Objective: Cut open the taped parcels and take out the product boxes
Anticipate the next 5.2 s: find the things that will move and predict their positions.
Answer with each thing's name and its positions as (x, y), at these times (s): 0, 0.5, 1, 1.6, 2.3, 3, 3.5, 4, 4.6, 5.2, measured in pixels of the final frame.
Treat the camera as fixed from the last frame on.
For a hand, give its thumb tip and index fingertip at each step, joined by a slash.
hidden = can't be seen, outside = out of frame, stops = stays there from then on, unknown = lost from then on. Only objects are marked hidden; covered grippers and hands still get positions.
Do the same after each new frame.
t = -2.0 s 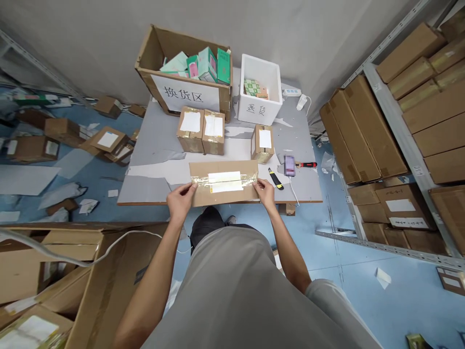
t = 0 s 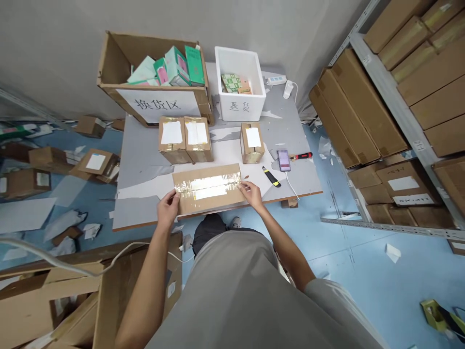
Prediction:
long taped cardboard parcel: (209, 188) (208, 189) (208, 189) (211, 188) (229, 185) (229, 185) (229, 185) (219, 185) (232, 178) (223, 172)
small narrow cardboard parcel: (251, 142) (250, 140) (236, 137) (219, 134) stops
black and yellow utility knife: (271, 177) (271, 177) (271, 177) (267, 179) (219, 187) (211, 187) (267, 172) (261, 182) (262, 168) (244, 155)
left hand: (179, 193)/(178, 191) (175, 171)/(171, 167) (182, 169)/(180, 167) (191, 190)/(181, 181) (211, 194)/(208, 185) (212, 193)/(208, 183) (212, 192)/(209, 183) (196, 195)/(192, 187) (213, 191)/(208, 190) (207, 171)/(199, 165)
right hand: (238, 186)/(236, 184) (245, 156)/(259, 147) unknown

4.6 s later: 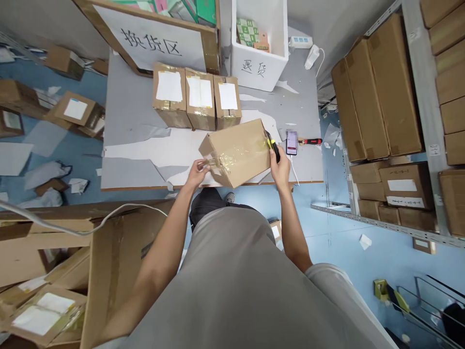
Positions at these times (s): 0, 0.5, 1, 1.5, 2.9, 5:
long taped cardboard parcel: (235, 153) (229, 144) (233, 142) (234, 145) (217, 147) (217, 156)
black and yellow utility knife: (273, 147) (253, 130) (208, 162) (210, 172) (257, 159) (243, 132)
left hand: (213, 164)/(206, 162) (209, 140)/(200, 132) (204, 136)/(199, 134) (208, 141)/(201, 137) (209, 140)/(185, 119) (176, 141)/(183, 143)
right hand: (273, 150)/(269, 145) (259, 137)/(261, 126) (216, 163)/(215, 149) (226, 170)/(223, 167) (253, 164)/(254, 159) (257, 148)/(257, 150)

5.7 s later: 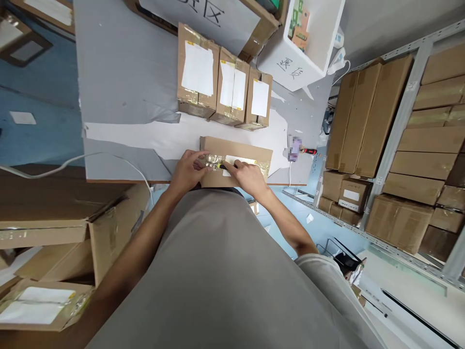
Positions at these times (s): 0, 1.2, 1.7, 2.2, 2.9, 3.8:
long taped cardboard parcel: (235, 165) (225, 160) (216, 160) (230, 162) (225, 166) (225, 164)
black and yellow utility knife: (227, 166) (267, 164) (257, 161) (272, 165) (251, 163) (237, 190)
left hand: (212, 168)/(210, 153) (201, 153)/(197, 151) (179, 149)/(173, 139) (192, 149)/(189, 143) (204, 144)/(202, 135) (200, 142)/(199, 131)
right hand: (234, 171)/(223, 162) (266, 167)/(264, 169) (257, 162)/(251, 162) (270, 167)/(265, 162) (246, 172)/(249, 156) (236, 198)/(236, 181)

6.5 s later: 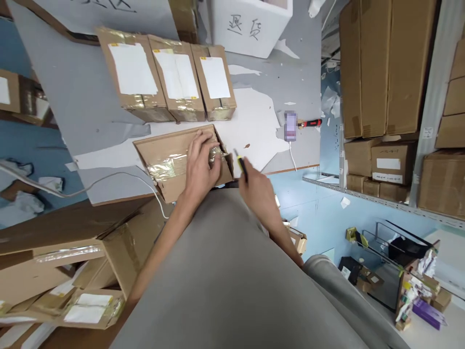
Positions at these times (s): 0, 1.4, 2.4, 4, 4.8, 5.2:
long taped cardboard parcel: (183, 162) (216, 155) (217, 156) (212, 161) stops
black and yellow utility knife: (242, 167) hidden (256, 155) stops
green and pink product box: hidden hidden (216, 161) (215, 156) (176, 157) (177, 156)
left hand: (218, 154)/(218, 146) (173, 147)/(178, 152) (194, 194)/(192, 180) (199, 165)/(205, 146) (61, 81)/(126, 97) (116, 107)/(143, 84)
right hand: (242, 173)/(242, 155) (248, 141)/(247, 140) (241, 111)/(244, 119) (224, 163)/(221, 144) (204, 158)/(186, 142) (209, 151)/(174, 153)

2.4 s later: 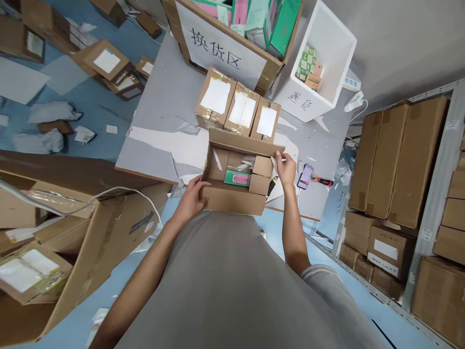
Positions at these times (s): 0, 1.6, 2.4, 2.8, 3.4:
green and pink product box: (238, 178) (238, 174) (228, 164) (228, 164) (231, 151)
left hand: (206, 197)/(210, 185) (222, 175)/(234, 163) (217, 106)/(223, 117) (227, 125)/(236, 114) (235, 113)/(232, 110)
right hand: (276, 150)/(274, 156) (242, 183)/(247, 167) (248, 173)/(234, 156) (253, 170)/(221, 160) (232, 177)/(241, 158)

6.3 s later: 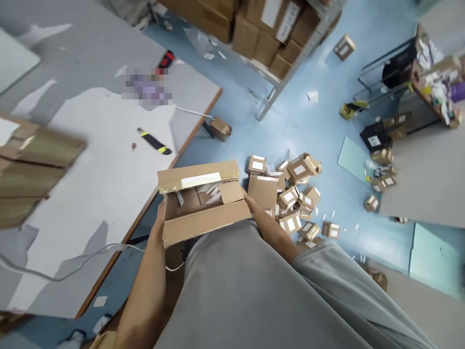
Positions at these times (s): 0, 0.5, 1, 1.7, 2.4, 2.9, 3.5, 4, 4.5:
long taped cardboard parcel: hidden (316, 203) (317, 217) hidden hidden hidden hidden hidden hidden
small narrow cardboard parcel: outside outside outside outside outside (100, 172) (97, 181) (94, 192) (67, 191)

